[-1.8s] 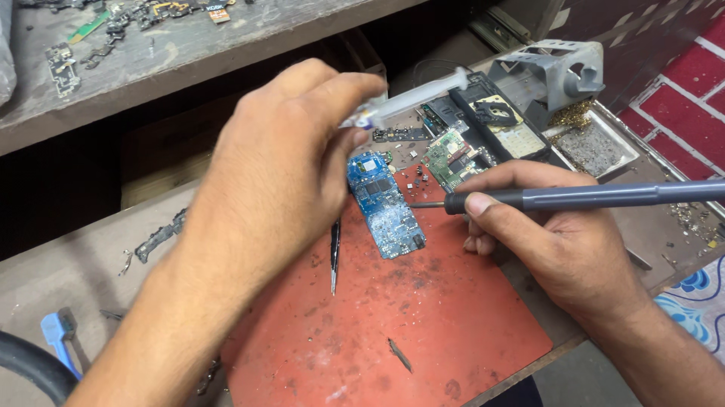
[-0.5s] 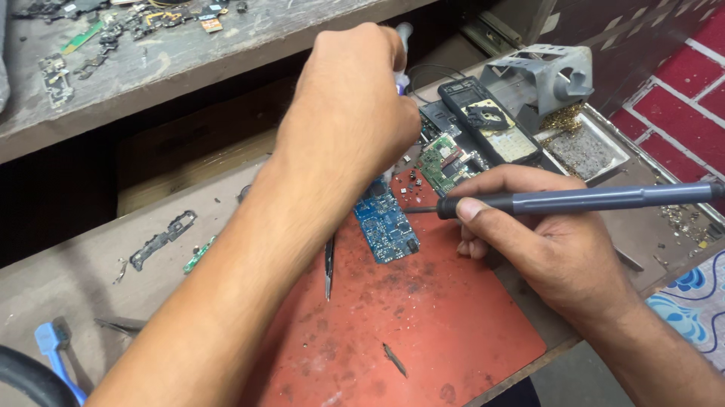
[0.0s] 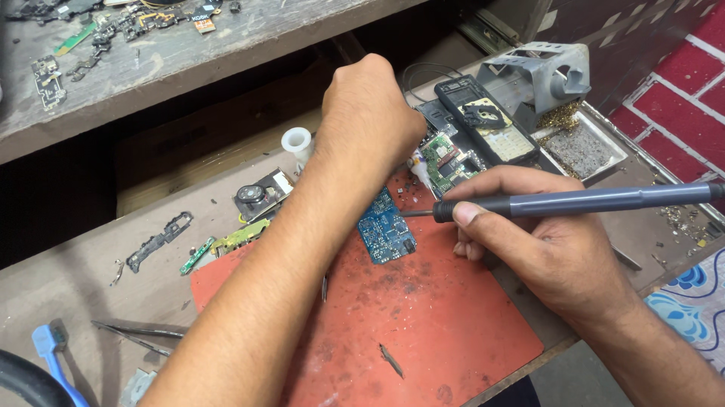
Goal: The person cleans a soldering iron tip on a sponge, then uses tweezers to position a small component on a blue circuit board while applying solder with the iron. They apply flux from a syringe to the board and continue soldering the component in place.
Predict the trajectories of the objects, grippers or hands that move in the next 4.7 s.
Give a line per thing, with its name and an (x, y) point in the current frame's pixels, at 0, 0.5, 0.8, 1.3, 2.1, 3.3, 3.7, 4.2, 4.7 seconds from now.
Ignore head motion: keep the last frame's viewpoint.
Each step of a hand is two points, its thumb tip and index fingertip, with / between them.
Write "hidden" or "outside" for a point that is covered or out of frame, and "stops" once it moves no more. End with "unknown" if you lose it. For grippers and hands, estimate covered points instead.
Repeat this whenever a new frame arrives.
flux paste syringe: (418, 166) (421, 174) (424, 149) (474, 144) (483, 135) (453, 113) stops
black tweezers with silver ends: (325, 285) (325, 285) (325, 285) (325, 285) hidden (314, 212) (318, 195) (293, 175) (311, 143)
left hand: (403, 116)/(383, 103) (407, 124)/(391, 109) (405, 97)/(388, 81) (449, 84)/(439, 73) (453, 110)/(447, 90) (309, 226)/(291, 204) (308, 204)/(314, 203) (283, 165)/(325, 174) (317, 172)/(331, 167)

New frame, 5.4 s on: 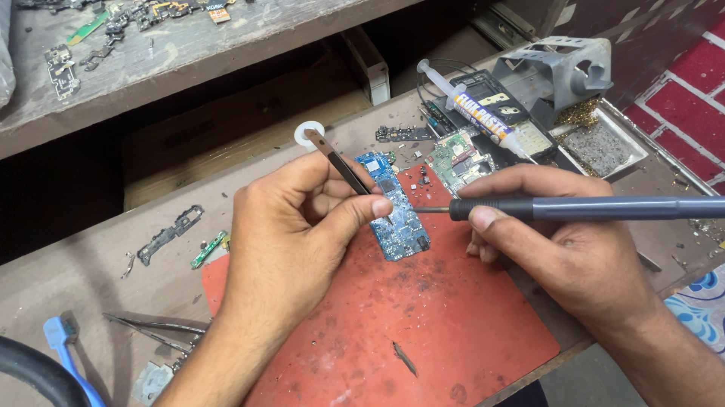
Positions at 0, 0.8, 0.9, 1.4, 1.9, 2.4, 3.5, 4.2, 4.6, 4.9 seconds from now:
blue-gray soldering iron: (575, 208) (563, 226) (561, 224) (555, 224) stops
black tweezers with silver ends: (349, 175) (340, 183) stops
right hand: (481, 215)/(465, 197) (466, 249)/(452, 229) (461, 249)/(449, 229) (457, 250)/(446, 229) stops

